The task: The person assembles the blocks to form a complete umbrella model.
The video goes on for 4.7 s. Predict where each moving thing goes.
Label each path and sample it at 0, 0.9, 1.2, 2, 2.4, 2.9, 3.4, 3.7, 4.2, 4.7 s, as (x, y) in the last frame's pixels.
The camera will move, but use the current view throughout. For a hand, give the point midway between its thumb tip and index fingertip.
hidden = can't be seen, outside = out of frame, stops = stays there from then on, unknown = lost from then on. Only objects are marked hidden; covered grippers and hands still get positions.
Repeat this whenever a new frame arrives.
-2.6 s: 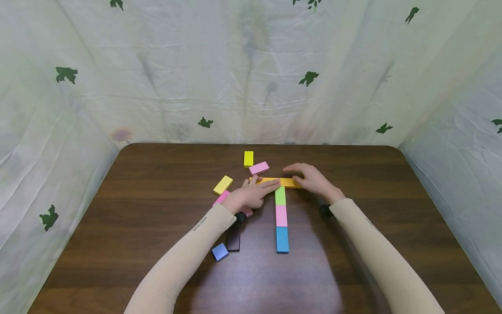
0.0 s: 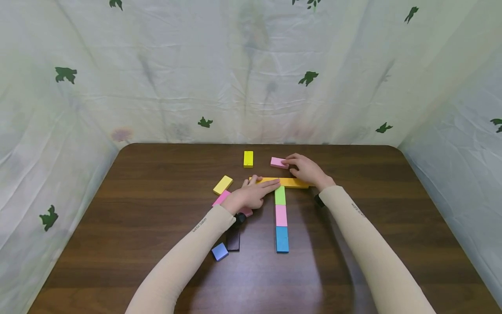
light pink block: (279, 162) (294, 159) (298, 159) (302, 159) stops
left hand: (264, 191) (264, 191) (264, 191) (264, 191) (264, 191) (264, 189) (267, 187) (263, 185) (248, 172) (241, 170)
right hand: (279, 166) (289, 163) (295, 161) (299, 162) (298, 163) (298, 163) (300, 162) (298, 166) (291, 175) (283, 186)

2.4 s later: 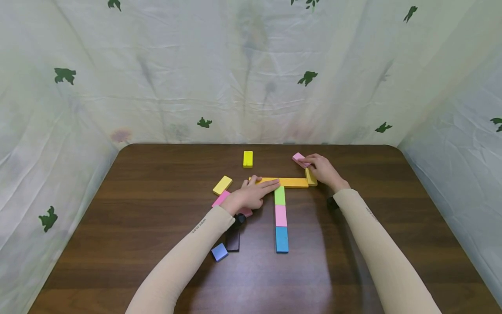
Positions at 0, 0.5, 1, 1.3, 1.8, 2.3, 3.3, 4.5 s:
bright yellow block: (248, 159) (248, 159) (248, 159) (248, 159) (248, 159) (248, 159) (250, 158) (264, 154)
left hand: (264, 191) (264, 189) (267, 188) (263, 185) (247, 173) (241, 170) (244, 164) (255, 163)
right hand: (298, 163) (298, 163) (299, 162) (297, 166) (291, 175) (282, 186) (280, 190) (281, 191)

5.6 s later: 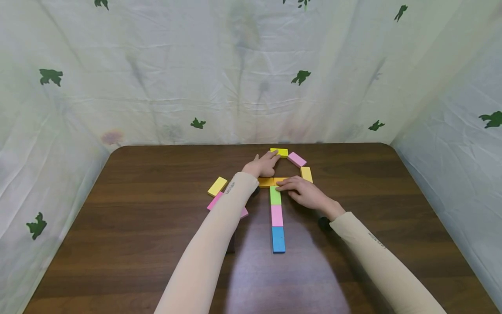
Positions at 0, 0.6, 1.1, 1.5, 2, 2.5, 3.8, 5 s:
left hand: (269, 162) (277, 163) (282, 164) (275, 160) (275, 160) (266, 157) (219, 187) (213, 182)

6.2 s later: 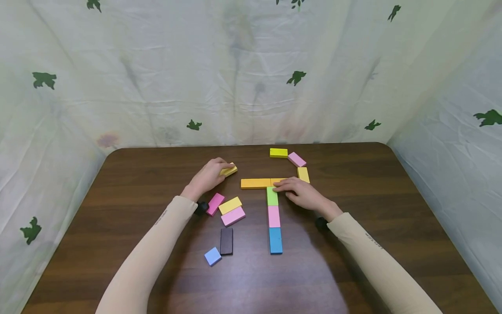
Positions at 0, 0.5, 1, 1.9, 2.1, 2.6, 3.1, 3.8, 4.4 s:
pale yellow block: (229, 171) (245, 163) (255, 160) (258, 158) (259, 156) stops
left hand: (222, 171) (238, 164) (248, 160) (250, 163) (251, 164) (255, 161) (255, 162) (252, 163) (242, 160)

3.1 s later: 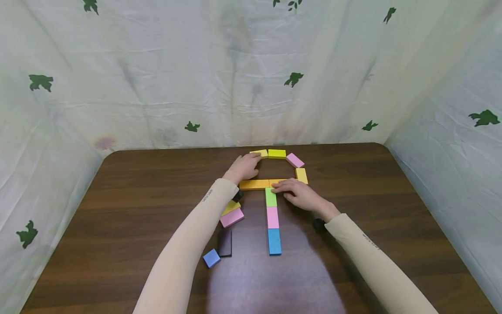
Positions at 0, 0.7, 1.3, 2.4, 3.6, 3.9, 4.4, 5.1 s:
dark pink block: (212, 207) (212, 207) (212, 207) (212, 207) (212, 205) (213, 197) (222, 184) (232, 172)
left hand: (253, 163) (250, 164) (240, 162) (209, 194) (209, 204) (211, 196) (219, 182) (230, 170)

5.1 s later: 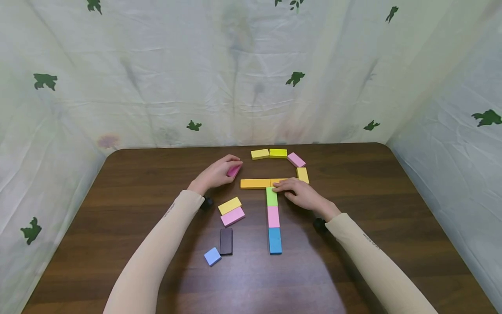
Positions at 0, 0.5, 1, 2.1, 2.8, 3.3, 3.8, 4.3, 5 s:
dark pink block: (234, 171) (241, 166) (244, 163) stops
pale yellow block: (230, 205) (230, 205) (230, 205) (230, 205) (230, 205) (230, 205) (230, 207) (228, 207) (227, 192)
left hand: (231, 169) (238, 165) (238, 164) (236, 163) (227, 176) (223, 201) (224, 206) (224, 207) (223, 193)

